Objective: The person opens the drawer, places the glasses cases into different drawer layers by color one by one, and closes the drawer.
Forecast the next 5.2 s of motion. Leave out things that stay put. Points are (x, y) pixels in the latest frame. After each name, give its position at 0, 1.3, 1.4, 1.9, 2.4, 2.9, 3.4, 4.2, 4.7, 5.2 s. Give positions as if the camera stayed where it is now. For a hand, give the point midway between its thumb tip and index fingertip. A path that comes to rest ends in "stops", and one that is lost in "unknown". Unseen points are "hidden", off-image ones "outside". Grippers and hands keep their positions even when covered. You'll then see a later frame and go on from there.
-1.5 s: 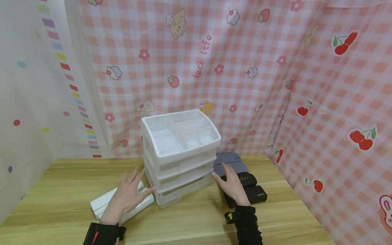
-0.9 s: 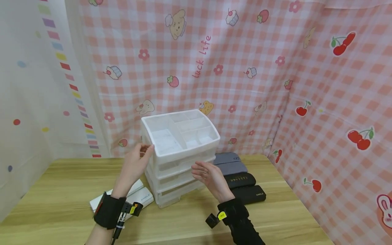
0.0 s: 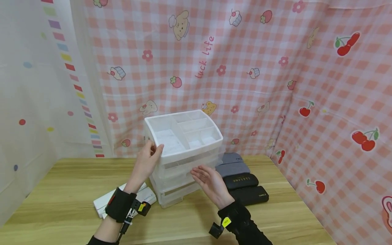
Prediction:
clear plastic drawer: (189, 168) (196, 181) stops
black rectangular glasses case: (248, 196) (248, 196) (248, 196) (248, 196) (244, 196) (245, 197) (247, 193) (263, 153) (224, 157) (201, 170)
right hand: (199, 164) (212, 190) (213, 193) (231, 191) (243, 195) (243, 196) (245, 190) (257, 153) (222, 155) (200, 167)

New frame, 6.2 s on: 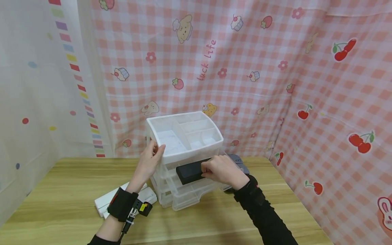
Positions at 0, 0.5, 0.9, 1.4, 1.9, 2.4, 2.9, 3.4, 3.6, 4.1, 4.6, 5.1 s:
black rectangular glasses case: (198, 169) (194, 164) stops
black oval glasses case with gold lettering: (230, 191) (230, 191) (230, 191) (230, 191) (230, 191) (238, 186) (238, 187) (241, 188) (245, 182) (253, 165) (254, 150) (229, 156)
right hand: (203, 172) (198, 168) (211, 159) (229, 148) (232, 164) (233, 182) (236, 182) (237, 184) (240, 179) (249, 164) (249, 149) (223, 154)

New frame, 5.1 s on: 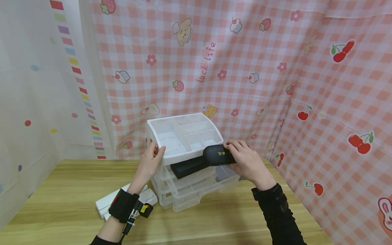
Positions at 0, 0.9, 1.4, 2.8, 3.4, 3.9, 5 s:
clear plastic drawer: (202, 181) (202, 181) (202, 181) (200, 188) (196, 178) (192, 171) (190, 166)
black oval glasses case with gold lettering: (225, 154) (206, 173) (204, 175) (198, 166) (198, 166) (198, 166) hidden
right hand: (223, 155) (205, 172) (203, 174) (211, 188) (203, 176) (197, 168) (197, 173)

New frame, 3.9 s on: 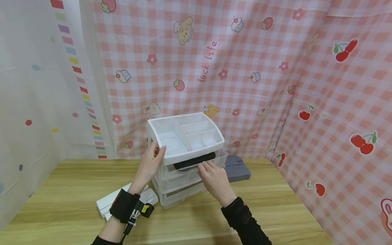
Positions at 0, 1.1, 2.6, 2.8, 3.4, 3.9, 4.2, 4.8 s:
clear plastic drawer: (187, 183) (187, 183) (191, 184) (192, 184) (196, 188) (199, 191) stops
right hand: (198, 168) (198, 173) (201, 177) (204, 180) (210, 187) (212, 201) (229, 195) (235, 170)

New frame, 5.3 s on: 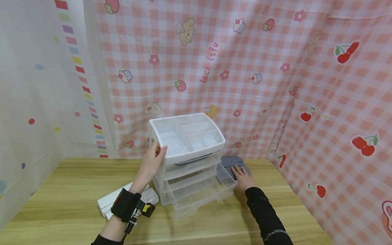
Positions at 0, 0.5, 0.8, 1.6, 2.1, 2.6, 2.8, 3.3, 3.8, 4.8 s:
gray glasses case: (233, 173) (232, 174) (232, 176) (244, 175) (249, 165) (226, 172) (214, 177) (200, 186) (196, 186) (193, 179)
right hand: (231, 174) (232, 173) (231, 177) (243, 175) (246, 165) (225, 170) (213, 174) (199, 182) (197, 183) (210, 167)

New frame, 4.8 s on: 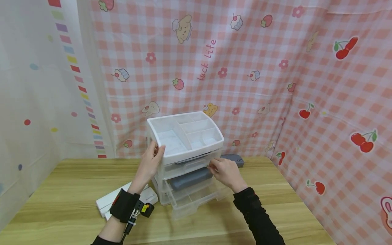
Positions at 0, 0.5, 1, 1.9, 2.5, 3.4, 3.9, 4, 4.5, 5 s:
gray glasses case: (232, 160) (232, 160) (229, 159) (231, 161) (233, 170) (235, 172) (241, 159) (239, 156) (212, 173) (194, 186)
right hand: (209, 165) (226, 157) (222, 164) (221, 164) (224, 170) (234, 174) (242, 162) (240, 161) (217, 174) (199, 185)

